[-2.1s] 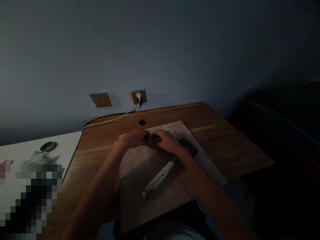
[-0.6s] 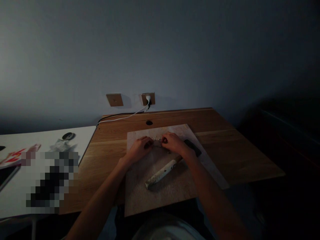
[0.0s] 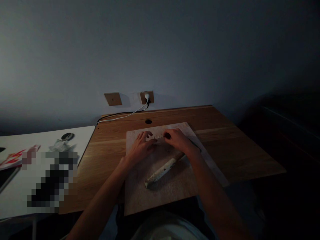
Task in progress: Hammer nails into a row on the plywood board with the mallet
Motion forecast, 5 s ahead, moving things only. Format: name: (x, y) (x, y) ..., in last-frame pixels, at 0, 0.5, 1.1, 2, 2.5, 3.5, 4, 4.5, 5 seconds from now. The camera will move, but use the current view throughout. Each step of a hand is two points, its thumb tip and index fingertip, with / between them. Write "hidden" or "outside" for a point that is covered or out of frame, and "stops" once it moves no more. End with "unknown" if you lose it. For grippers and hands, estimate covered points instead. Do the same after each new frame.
black-headed mallet with pale handle: (172, 162) (172, 162) (172, 162) (172, 162) (172, 162) (177, 165) (192, 170) (186, 154) (216, 151)
square plywood board: (165, 161) (165, 161) (165, 161) (165, 161) (165, 161) (165, 161) (165, 161) (165, 162) (191, 155)
left hand: (152, 147)/(157, 142) (153, 145)/(156, 145) (147, 150)/(153, 150) (146, 148)/(153, 147) (148, 151)/(154, 149) (124, 176)/(126, 167) (126, 178)/(128, 167) (126, 178)/(127, 166) (156, 165)/(158, 157)
right hand: (166, 138)/(162, 139) (165, 139)/(160, 137) (160, 150)/(155, 149) (168, 144)/(165, 143) (164, 150)/(159, 150) (167, 185)/(158, 178) (187, 174)/(184, 177) (184, 155)/(179, 145) (217, 153)/(214, 142)

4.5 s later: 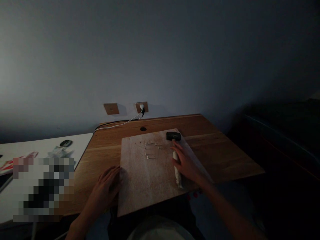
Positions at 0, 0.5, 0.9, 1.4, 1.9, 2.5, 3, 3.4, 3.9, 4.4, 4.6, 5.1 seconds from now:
black-headed mallet with pale handle: (176, 158) (203, 155) (212, 154) (223, 152) (229, 145) (221, 150) (186, 161) (183, 162) (183, 162) (184, 161) (184, 161) (180, 162)
square plywood board: (157, 165) (180, 158) (200, 156) (199, 156) (207, 150) (199, 155) (160, 167) (157, 167) (156, 167) (157, 167) (157, 167) (154, 167)
bunch of small metal nails: (151, 148) (151, 148) (151, 148) (151, 148) (151, 148) (151, 148) (151, 148) (151, 148) (158, 147) (165, 150) (162, 150) (157, 153)
left hand: (120, 181)/(121, 170) (148, 168)/(150, 160) (168, 162)/(170, 159) (168, 161)/(171, 157) (180, 162)/(180, 155) (174, 169)/(176, 162) (133, 180)/(134, 173) (139, 176)/(139, 161) (158, 162)/(151, 142) (167, 162)/(169, 151) (159, 158)/(161, 151) (124, 181)/(125, 165)
right hand: (174, 159)/(170, 149) (203, 156)/(201, 146) unknown

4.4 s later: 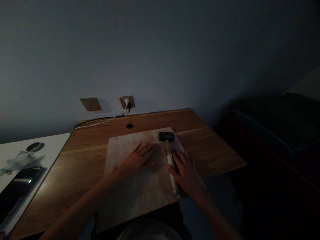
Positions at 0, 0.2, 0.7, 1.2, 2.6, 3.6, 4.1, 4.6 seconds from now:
black-headed mallet with pale handle: (170, 160) (170, 160) (167, 161) (133, 168) (163, 162) stops
square plywood board: (142, 169) (142, 169) (138, 170) (106, 178) (135, 169) stops
bunch of small metal nails: (151, 150) (148, 150) (142, 153) (142, 153) (139, 153) hidden hidden (141, 160)
left hand: (153, 163)/(156, 151) (144, 159)/(147, 151) (104, 188)/(106, 170) (63, 200)/(64, 188) (138, 162)/(133, 143) (153, 168)/(160, 160) (142, 170)/(148, 165) (128, 173)/(133, 168)
right hand: (168, 166)/(171, 154) (168, 166)/(171, 154) (164, 167)/(167, 155) (128, 179)/(136, 161) (164, 168)/(163, 157) (164, 166)/(165, 163) stops

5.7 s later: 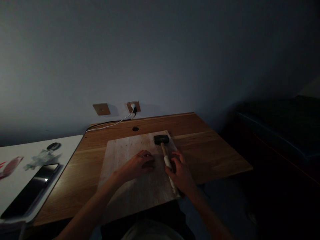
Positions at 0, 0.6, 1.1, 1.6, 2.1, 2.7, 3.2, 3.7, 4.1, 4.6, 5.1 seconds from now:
black-headed mallet with pale handle: (167, 162) (167, 162) (169, 161) (169, 161) (169, 161) (171, 159) (175, 157) (174, 156) (174, 157) (177, 153) (179, 153)
left hand: (152, 167)/(156, 162) (152, 167)/(155, 166) (147, 152)/(147, 152) (140, 154)/(146, 152) (139, 159)/(144, 158) (141, 157)/(142, 156) (144, 155)/(148, 154) (155, 138)/(158, 135) (156, 139)/(159, 137) stops
right hand: (168, 166)/(168, 163) (168, 166)/(169, 163) (170, 164)/(171, 162) (170, 164)/(171, 163) (169, 164)/(171, 163) (171, 162)/(172, 161) (174, 161)/(176, 160) (174, 162)/(176, 160) (174, 162)/(176, 160) (181, 162)/(179, 157) (174, 151)/(175, 144)

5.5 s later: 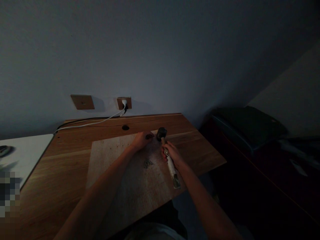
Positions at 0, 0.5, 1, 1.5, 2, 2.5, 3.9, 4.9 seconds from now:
right hand: (162, 144)/(163, 146) (159, 141)/(161, 144) (161, 142)/(163, 139) (161, 142)/(167, 134) (160, 142)/(164, 133) stops

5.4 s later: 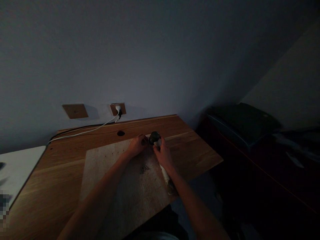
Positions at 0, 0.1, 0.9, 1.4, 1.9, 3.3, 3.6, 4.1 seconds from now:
black-headed mallet with pale handle: (162, 163) (161, 163) (161, 163) (162, 163) (162, 163) (162, 159) (162, 157) (160, 159)

